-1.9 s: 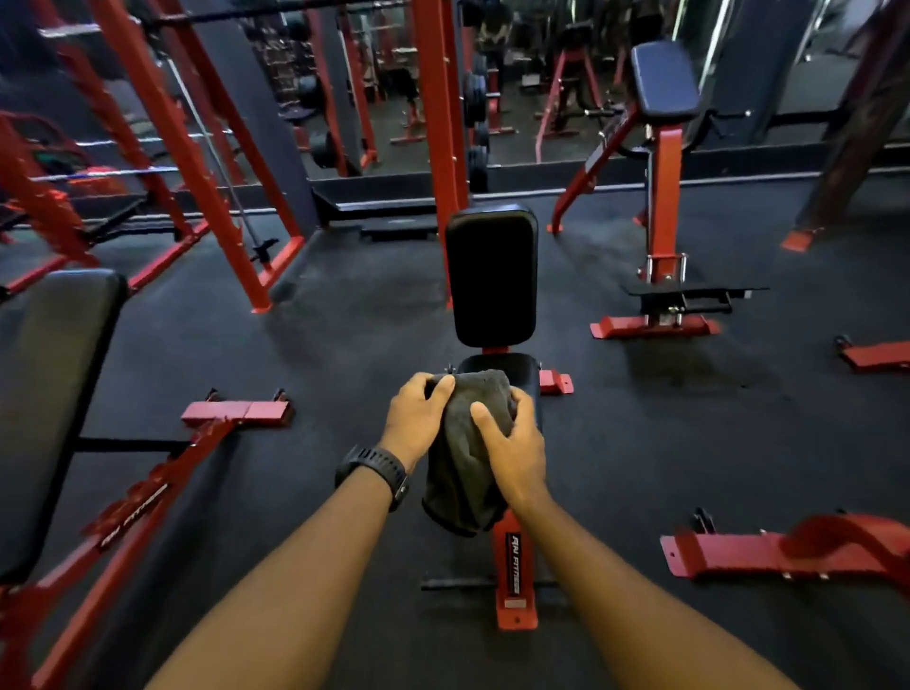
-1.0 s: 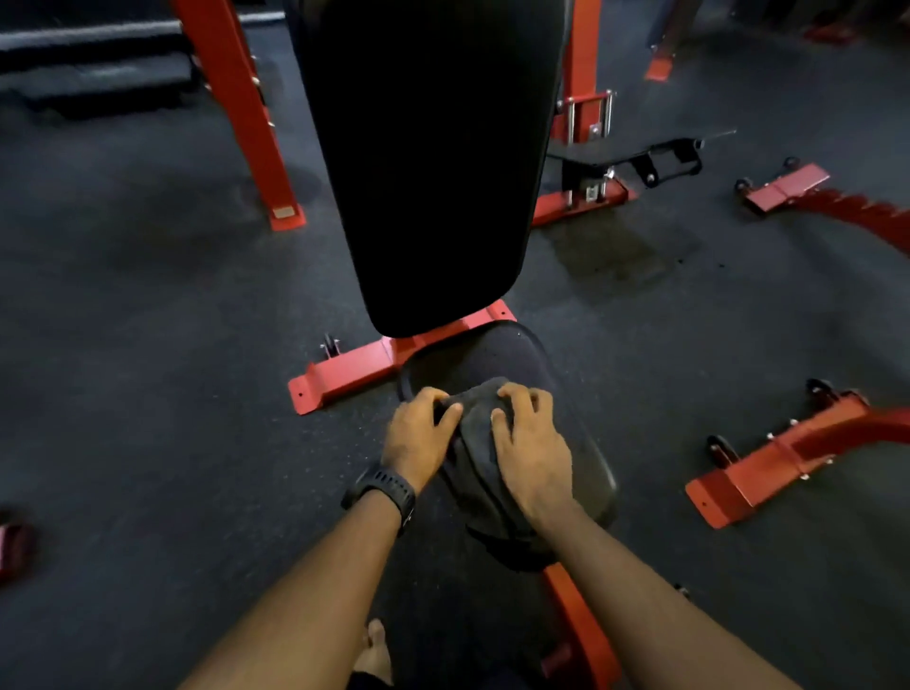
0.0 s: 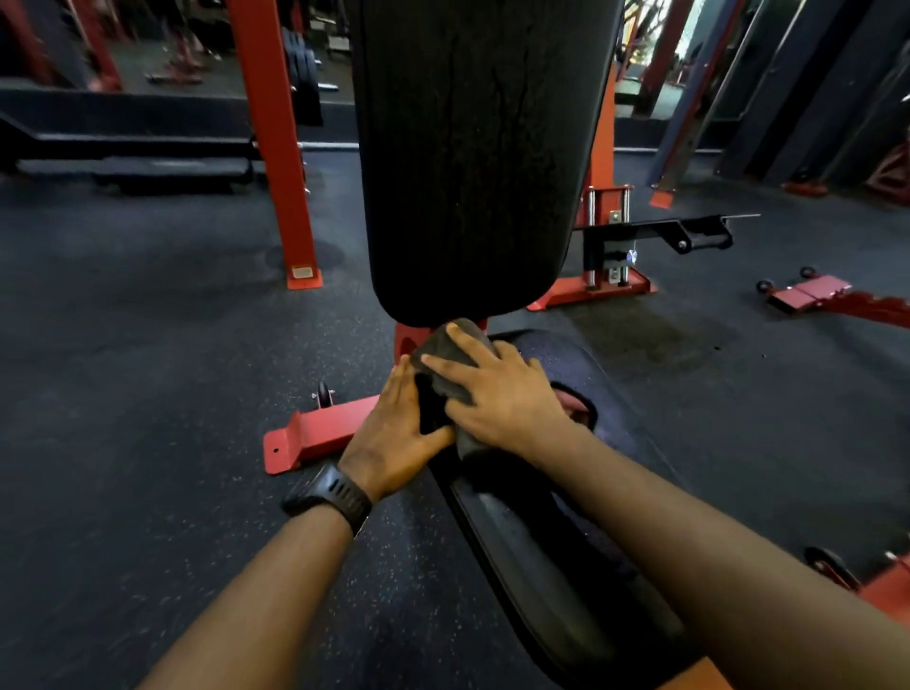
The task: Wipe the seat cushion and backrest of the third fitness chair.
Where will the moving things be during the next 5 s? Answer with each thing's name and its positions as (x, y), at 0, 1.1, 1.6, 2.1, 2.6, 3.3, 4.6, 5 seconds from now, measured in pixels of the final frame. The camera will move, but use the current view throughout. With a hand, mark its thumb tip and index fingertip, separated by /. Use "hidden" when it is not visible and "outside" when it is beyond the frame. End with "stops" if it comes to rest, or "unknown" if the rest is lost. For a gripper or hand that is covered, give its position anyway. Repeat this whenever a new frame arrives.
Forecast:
dark grey cleaning cloth: (472, 381) (510, 366) (529, 361) (532, 362) (542, 371) (490, 424) (602, 417) (540, 419)
left hand: (463, 421)/(425, 351) (466, 417)/(417, 361) (468, 420)/(420, 365) (466, 421)/(420, 370) (461, 420)/(420, 375) (441, 430)/(416, 386) (464, 451)/(418, 400) (451, 452)/(420, 402)
right hand: (445, 396)/(425, 347) (493, 376)/(479, 329) (512, 372)/(502, 327) (517, 367)/(502, 324) (523, 373)/(517, 338) (473, 434)/(452, 381) (591, 421)/(582, 376) (527, 421)/(511, 375)

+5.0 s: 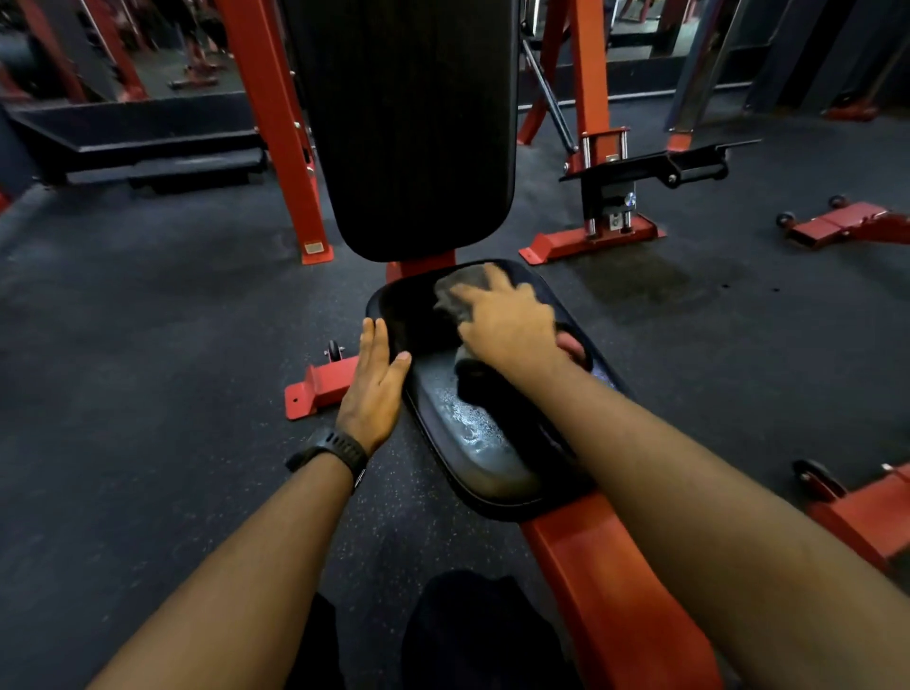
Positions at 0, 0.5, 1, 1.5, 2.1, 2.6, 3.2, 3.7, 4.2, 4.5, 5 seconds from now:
dark grey cleaning cloth: (481, 324) (458, 303) (529, 304) (550, 341) (499, 399) (548, 399) (520, 401) (463, 391) (498, 354) (455, 293) outside
left hand: (405, 355)/(380, 318) (425, 379)/(375, 329) (423, 367)/(374, 326) (428, 370)/(383, 327) (414, 373)/(383, 337) (422, 370)/(384, 333) (427, 375)/(386, 336) (410, 375)/(387, 336) (419, 357)/(388, 316) (387, 271)/(358, 214) outside
right hand: (467, 324)/(455, 289) (438, 308)/(428, 276) (514, 306)/(505, 274) (529, 339)/(528, 301) (476, 415)/(472, 367) (509, 416)/(521, 362) (485, 419)/(486, 370) (434, 400)/(427, 358) (467, 355)/(471, 321) (433, 294)/(432, 240) outside

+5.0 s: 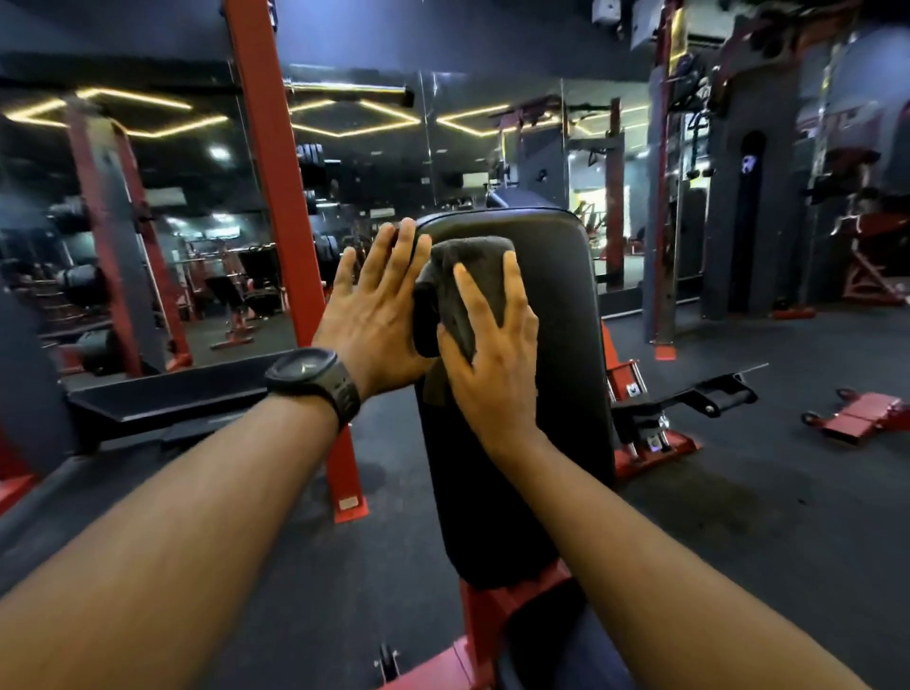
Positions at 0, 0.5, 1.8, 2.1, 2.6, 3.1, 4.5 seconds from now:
dark grey cleaning cloth: (466, 306) (463, 264) (504, 318) (589, 273) (567, 313) (546, 313) (582, 367)
left hand: (450, 344)/(418, 234) (455, 348)/(422, 219) (474, 351)/(425, 233) (474, 354)/(425, 233) (467, 370)/(425, 244) (462, 380)/(421, 254) (479, 403)/(426, 295)
right hand: (441, 328)/(461, 269) (440, 280)/(451, 218) (474, 341)/(480, 287) (570, 265)/(595, 217) (541, 322)/(570, 275) (515, 333)/(534, 281) (558, 377)/(587, 332)

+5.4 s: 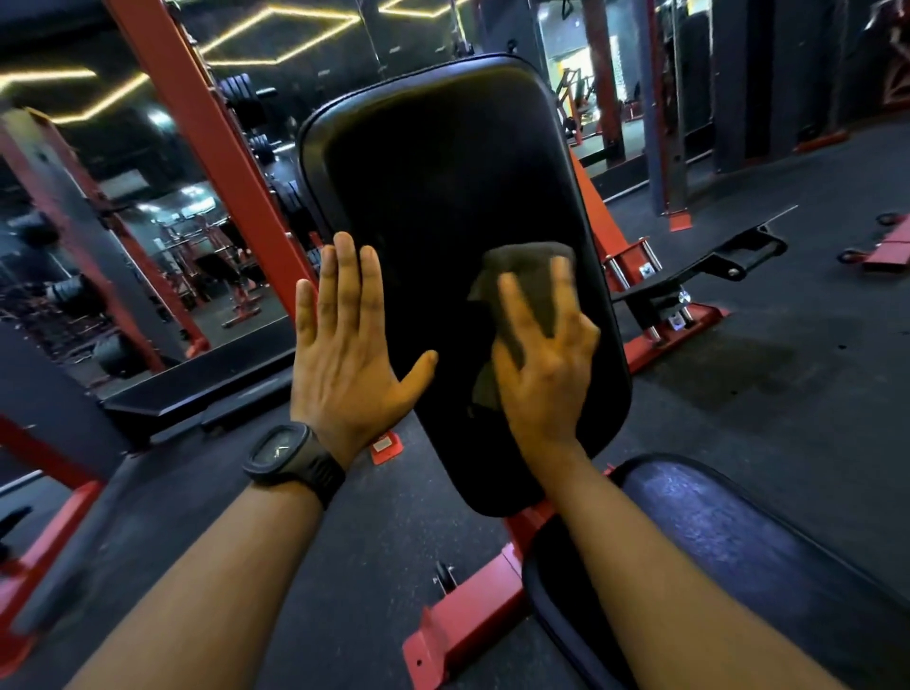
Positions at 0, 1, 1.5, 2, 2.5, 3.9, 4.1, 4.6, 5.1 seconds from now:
dark grey cleaning cloth: (523, 313) (559, 388) (587, 372) (555, 295) (552, 217) (599, 372) (575, 435) (497, 504) (313, 439)
left hand: (432, 345)/(358, 247) (463, 382)/(383, 285) (467, 391)/(389, 298) (467, 358)/(392, 267) (463, 367)/(387, 273) (477, 418)/(406, 321) (486, 420)/(411, 323) (489, 456)/(396, 362) (292, 357)/(309, 351)
right hand: (508, 332)/(514, 277) (529, 403)/(565, 352) (561, 368)/(603, 323) (529, 317)/(562, 256) (528, 246)/(557, 175) (582, 369)/(623, 329) (553, 426)/(602, 394) (458, 529)/(497, 462) (317, 357)/(381, 350)

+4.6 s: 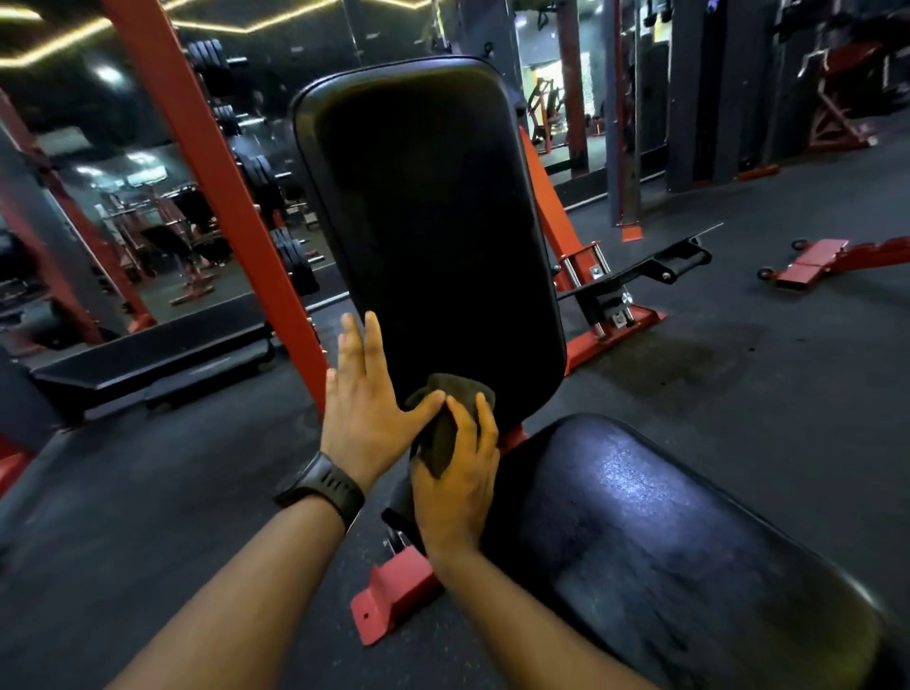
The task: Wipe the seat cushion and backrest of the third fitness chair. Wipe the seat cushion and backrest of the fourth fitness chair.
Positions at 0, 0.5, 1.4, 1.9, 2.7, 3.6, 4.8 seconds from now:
dark grey cleaning cloth: (446, 438) (302, 349) hidden hidden hidden hidden hidden
left hand: (442, 393)/(368, 310) (286, 284)/(298, 284) unknown
right hand: (412, 460)/(449, 402) (312, 277)/(358, 290) unknown

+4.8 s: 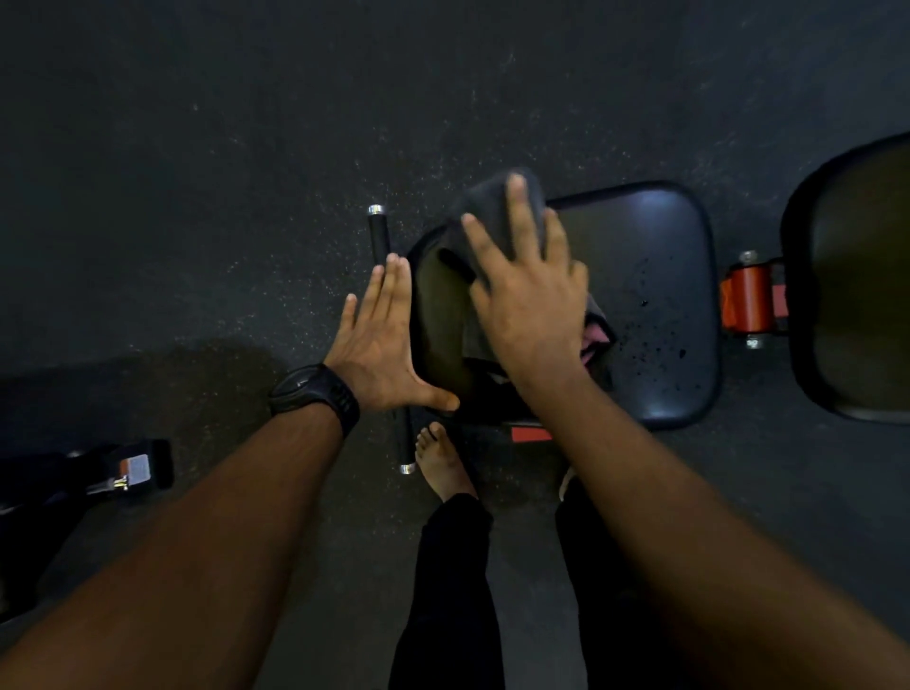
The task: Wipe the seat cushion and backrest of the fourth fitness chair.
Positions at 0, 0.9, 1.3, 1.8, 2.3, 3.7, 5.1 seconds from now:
dark grey cleaning cloth: (515, 270) (511, 305) (539, 377) (619, 352) (687, 306) (604, 233) (719, 341)
left hand: (460, 404)/(399, 259) (494, 393)/(422, 260) (501, 376)/(425, 260) (489, 350)/(423, 259) (497, 338)/(432, 262) (530, 320)/(502, 251) (614, 288)/(593, 223)
right hand: (477, 286)/(479, 215) (460, 315)/(450, 261) (507, 404)/(510, 339) (573, 367)/(599, 309) (636, 311)/(676, 245) (550, 248)/(550, 189) (668, 349)/(712, 291)

